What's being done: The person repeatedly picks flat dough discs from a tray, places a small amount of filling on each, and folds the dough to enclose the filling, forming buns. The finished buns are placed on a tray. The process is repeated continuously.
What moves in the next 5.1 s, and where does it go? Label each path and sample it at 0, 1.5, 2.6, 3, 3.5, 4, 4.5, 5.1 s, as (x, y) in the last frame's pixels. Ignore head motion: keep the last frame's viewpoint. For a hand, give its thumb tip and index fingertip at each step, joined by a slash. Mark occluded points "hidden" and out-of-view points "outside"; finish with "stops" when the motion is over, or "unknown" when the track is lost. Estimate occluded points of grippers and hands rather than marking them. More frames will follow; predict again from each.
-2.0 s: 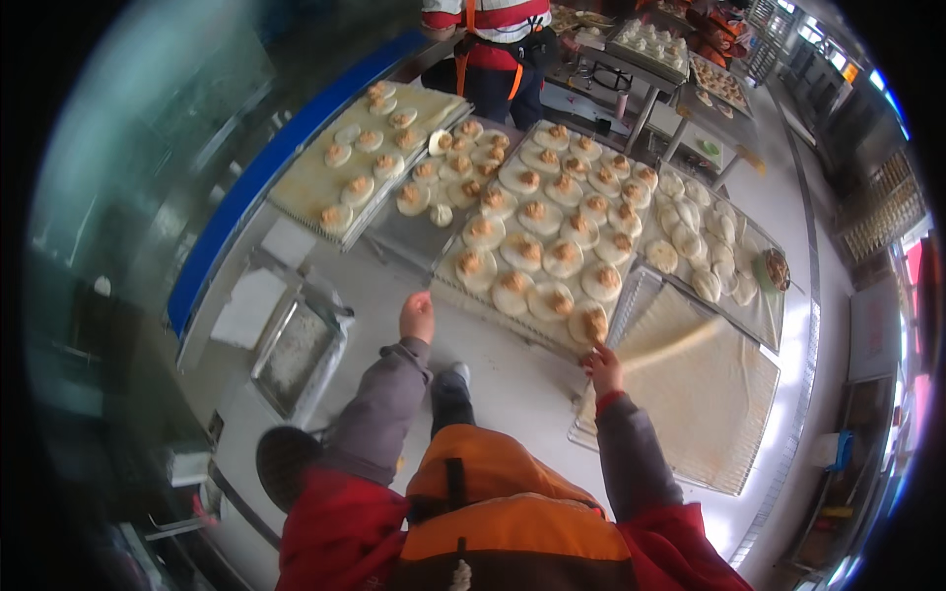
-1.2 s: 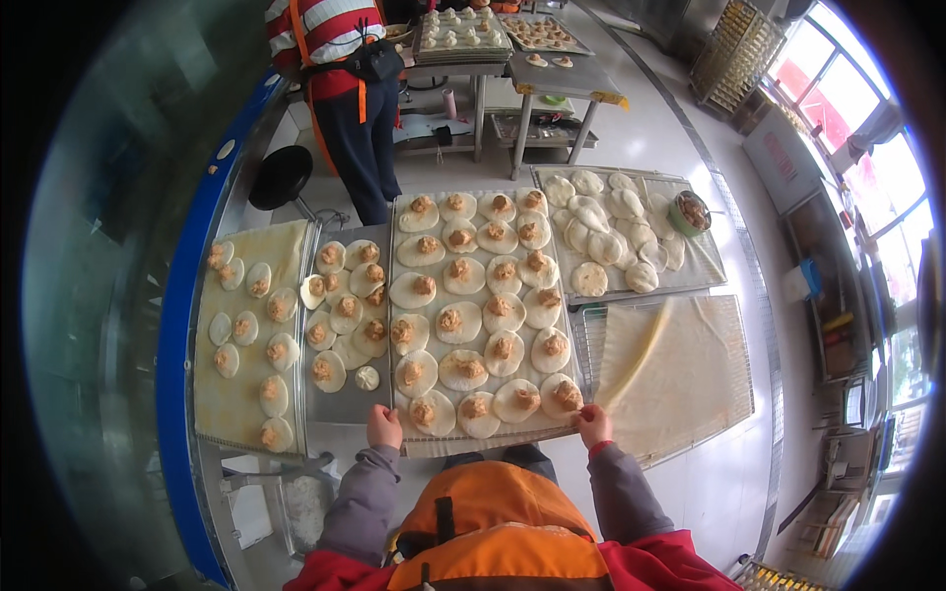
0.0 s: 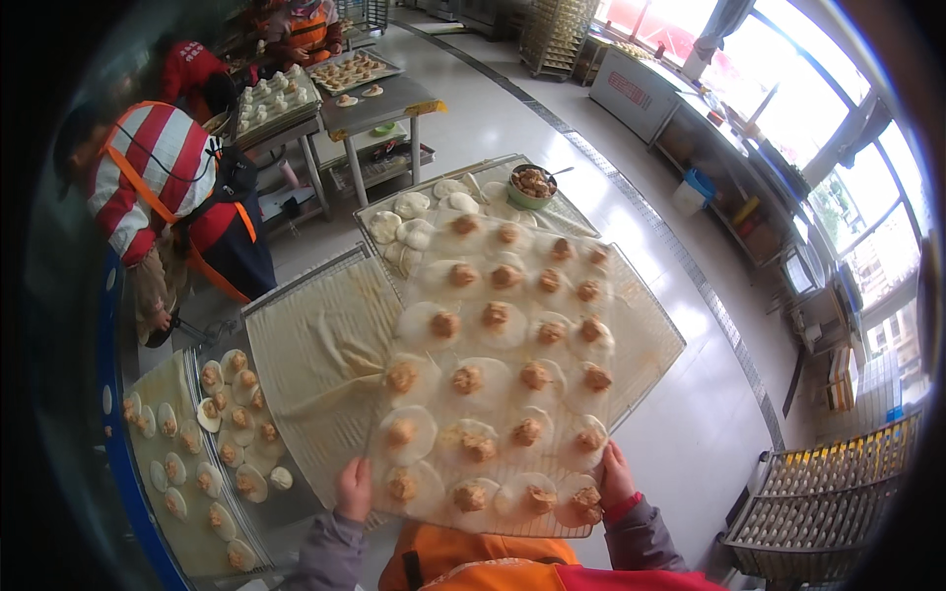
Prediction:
wire tray of filled dough discs: (495, 369) hidden (554, 359) stops
dough disc with filling: hidden (159, 545) (211, 574) (215, 561) (209, 556) stops
dough disc with filling: (174, 502) (174, 502) (174, 502) (174, 502) (184, 515) (216, 526) (198, 525) (198, 525)
dough disc with filling: (174, 468) (174, 468) (174, 468) (174, 468) (183, 469) (180, 482) (184, 485) (188, 489)
flat dough disc: (158, 476) (158, 476) (158, 476) (158, 476) (158, 476) (158, 476) (162, 479) (176, 400)
left hand: (365, 461)/(366, 469) (173, 575)/(161, 572) outside/(192, 578) (185, 518)/(172, 510) (196, 523)/(189, 514) (222, 530)/(212, 515) (167, 505)/(159, 495) (175, 427)/(166, 415)
right hand: (603, 444)/(590, 434) (246, 478)/(246, 469) (216, 582)/(219, 564) (232, 572)/(224, 552) (184, 460)/(187, 447) (194, 488)/(183, 464) (176, 479)/(165, 457) (182, 400)/(188, 386)

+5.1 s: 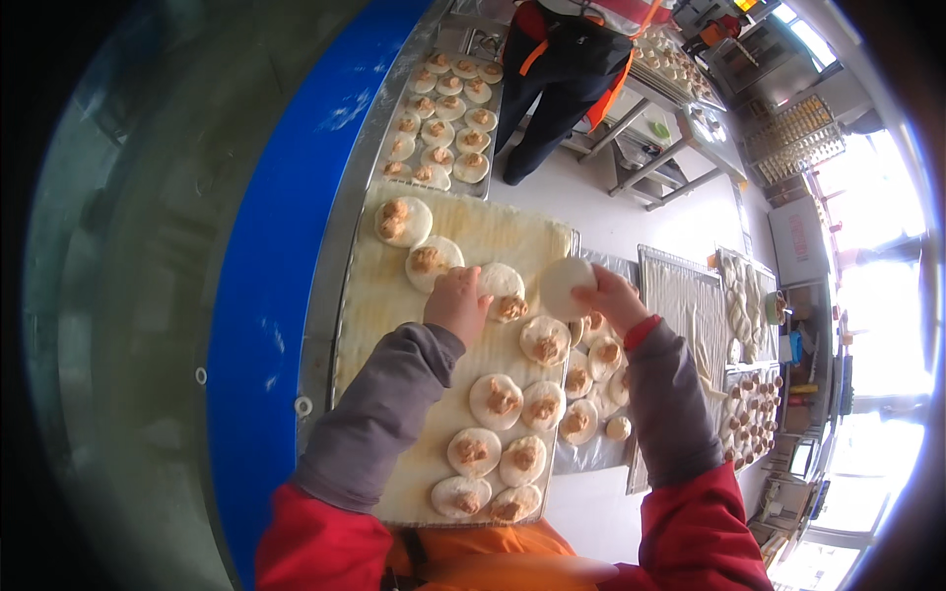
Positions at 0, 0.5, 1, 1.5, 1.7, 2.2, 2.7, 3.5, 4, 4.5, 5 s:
flat dough disc: (568, 287) (552, 239) stops
dough disc with filling: (500, 291) (501, 299) (500, 278) (483, 286) (507, 292) (549, 289) (541, 289) stops
dough disc with filling: (433, 263) (433, 263) (433, 263) (433, 263) (433, 263) (433, 263) (437, 272) (494, 239) stops
dough disc with filling: hidden hidden hidden outside outside outside outside outside outside outside (240, 365)
left hand: (484, 296)/(477, 271) (491, 297)/(479, 285) (505, 281)/(487, 246) (484, 276)/(462, 270) (516, 292)/(506, 285) (541, 292)/(538, 269) (412, 223)/(393, 215) (407, 243)/(397, 221) (397, 239)/(394, 222) (377, 234)/(368, 208) (274, 347)/(253, 344)
right hand: (573, 292)/(569, 275) (567, 252)/(567, 239) (535, 344)/(541, 317) (527, 297)/(531, 276) (518, 313)/(520, 282) (548, 307)/(562, 273) (429, 263)/(454, 248) (416, 227)/(398, 206) (480, 228)/(479, 212) (574, 243)/(579, 226) (366, 332)/(345, 313)

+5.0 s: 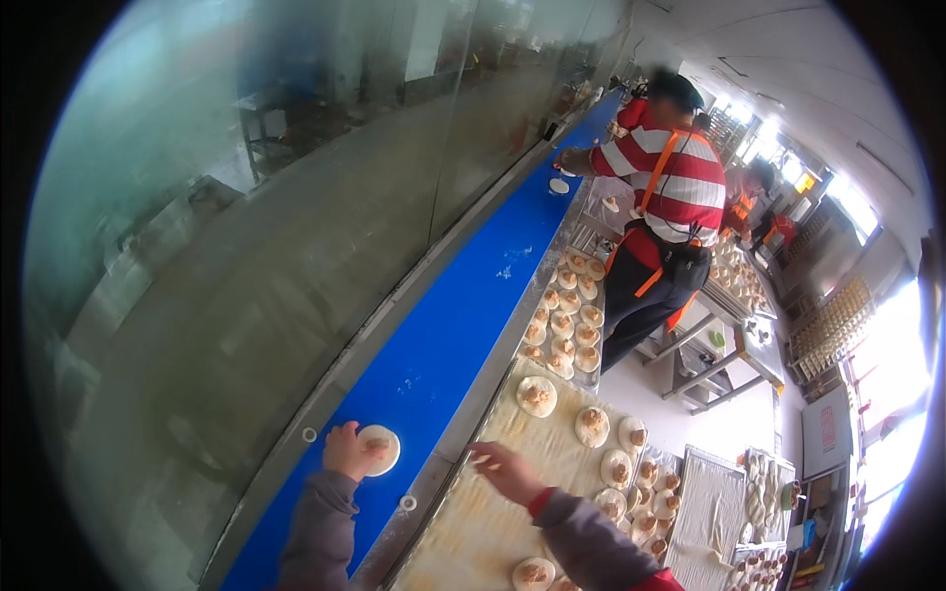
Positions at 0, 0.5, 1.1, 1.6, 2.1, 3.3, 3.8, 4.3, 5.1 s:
dough disc with filling: (375, 449) (340, 517) (529, 476) (578, 406) (573, 413) stops
plain dough disc: (559, 186) (559, 186) (559, 186) (559, 186) (559, 186) (586, 583) outside outside (791, 533)
left hand: (382, 444)/(359, 432) (336, 517)/(319, 488) (514, 476)/(512, 452) (577, 399)/(566, 383) (560, 400)/(563, 378) (547, 583)/(567, 561) (645, 568)/(664, 544) (717, 517)/(725, 494) (696, 551)/(706, 535)
right hand: (479, 465)/(469, 445) (356, 511)/(351, 491) (595, 416)/(599, 410) (586, 424)/(596, 408) (618, 435)/(627, 412) (544, 580)/(546, 562) outside/(675, 588) outside (775, 536)/(772, 535)

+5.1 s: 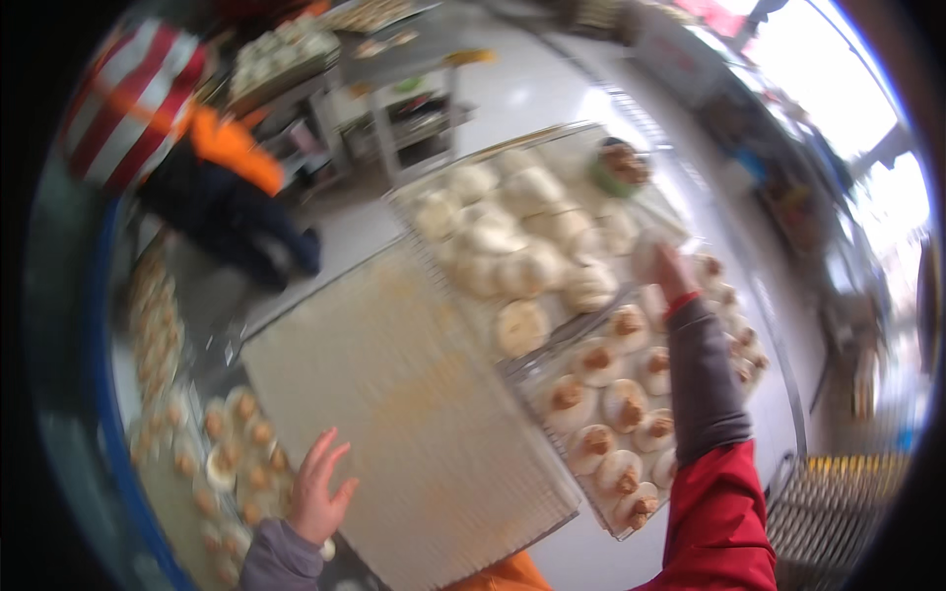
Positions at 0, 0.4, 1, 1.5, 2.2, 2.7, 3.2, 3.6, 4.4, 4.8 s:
small pleated bun: (323, 547) (323, 547) (325, 546) (333, 539) (367, 529) (269, 555) (188, 510) stops
left hand: (351, 482)/(346, 448) (307, 586)/(297, 567) outside outside outside outside/(259, 590) outside outside outside outside/(227, 588)
right hand: (659, 244)/(654, 244) (593, 272)/(585, 252) (347, 546)/(325, 532) (355, 539)/(336, 526) (370, 526)/(372, 502) (291, 556)/(273, 532) (208, 510)/(188, 489) (211, 503)/(192, 483) (242, 495)/(229, 474) (346, 525)/(352, 511)

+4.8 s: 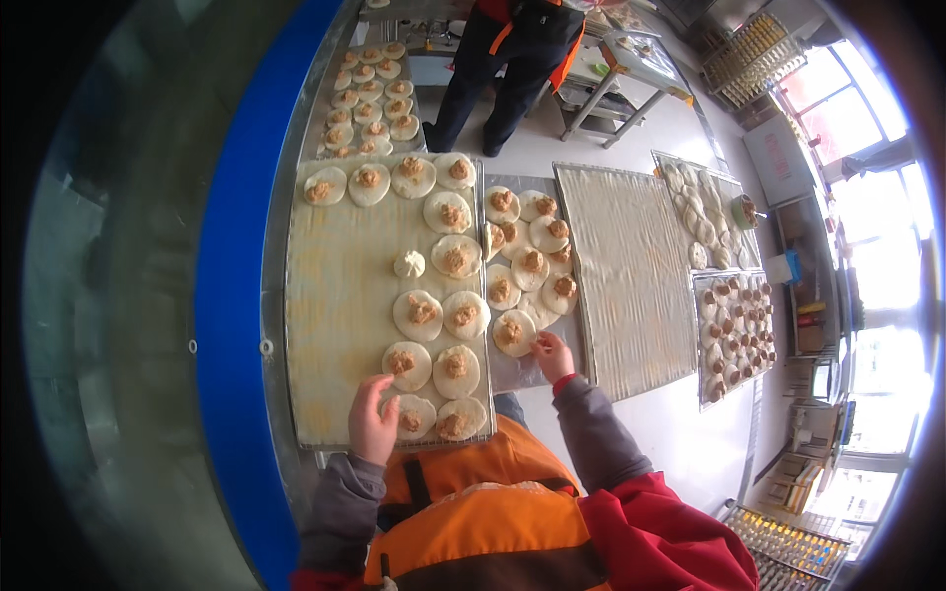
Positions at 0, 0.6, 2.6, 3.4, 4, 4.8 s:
filled dough wrapper: (492, 239) (492, 239) (530, 414) (536, 424) stops
left hand: (395, 400)/(389, 381) (473, 328)/(466, 308) (536, 413)/(526, 398) (533, 424)/(532, 417) (539, 419)/(546, 403) (540, 424)/(544, 415)
right hand: (529, 345)/(537, 334) (522, 315)/(523, 307) (539, 408)/(535, 404) (551, 414)/(550, 410) (552, 417)/(550, 408) (547, 421)/(541, 412)

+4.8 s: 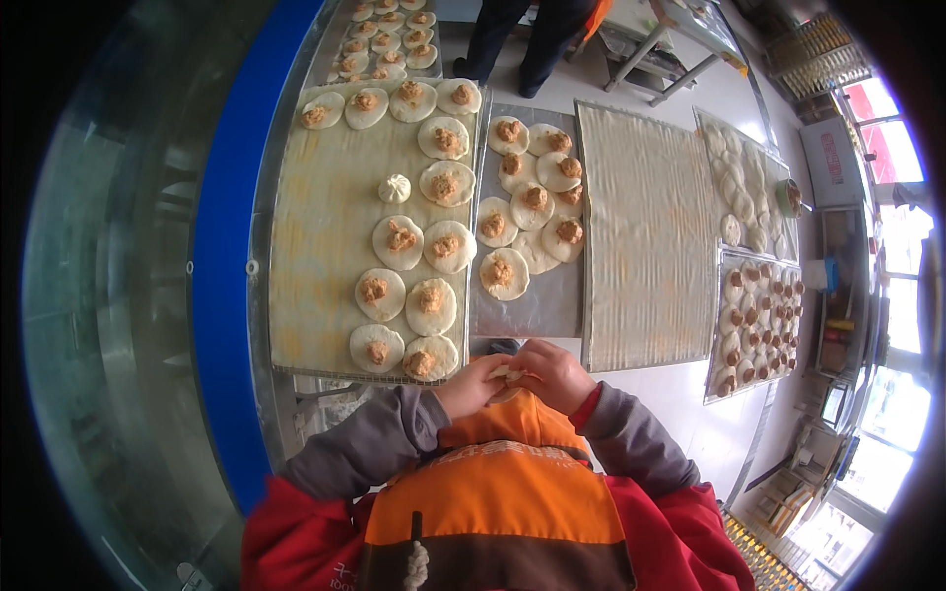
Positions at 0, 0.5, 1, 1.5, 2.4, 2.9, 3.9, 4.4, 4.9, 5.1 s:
filled dough wrapper: (507, 377) (508, 372) (507, 373) (503, 363) (495, 379) (488, 377) (456, 328) (405, 142) (393, 138) (393, 138)
left hand: (514, 379)/(523, 371) (511, 374)/(523, 355) (506, 369)/(520, 351) (496, 335)/(513, 338) (499, 332)/(512, 364) (485, 342)/(501, 364) (443, 304)/(470, 312) (326, 302)/(361, 297) (356, 297)/(375, 293) (428, 300)/(442, 299)
right hand: (518, 378)/(512, 367) (518, 374)/(517, 363) (519, 372)/(512, 356) (519, 362)/(512, 341) (507, 377)/(509, 369) (507, 376)/(507, 368) (468, 343)/(454, 315) (401, 154)/(400, 128) (538, 204)/(532, 196) (532, 270)/(530, 259)

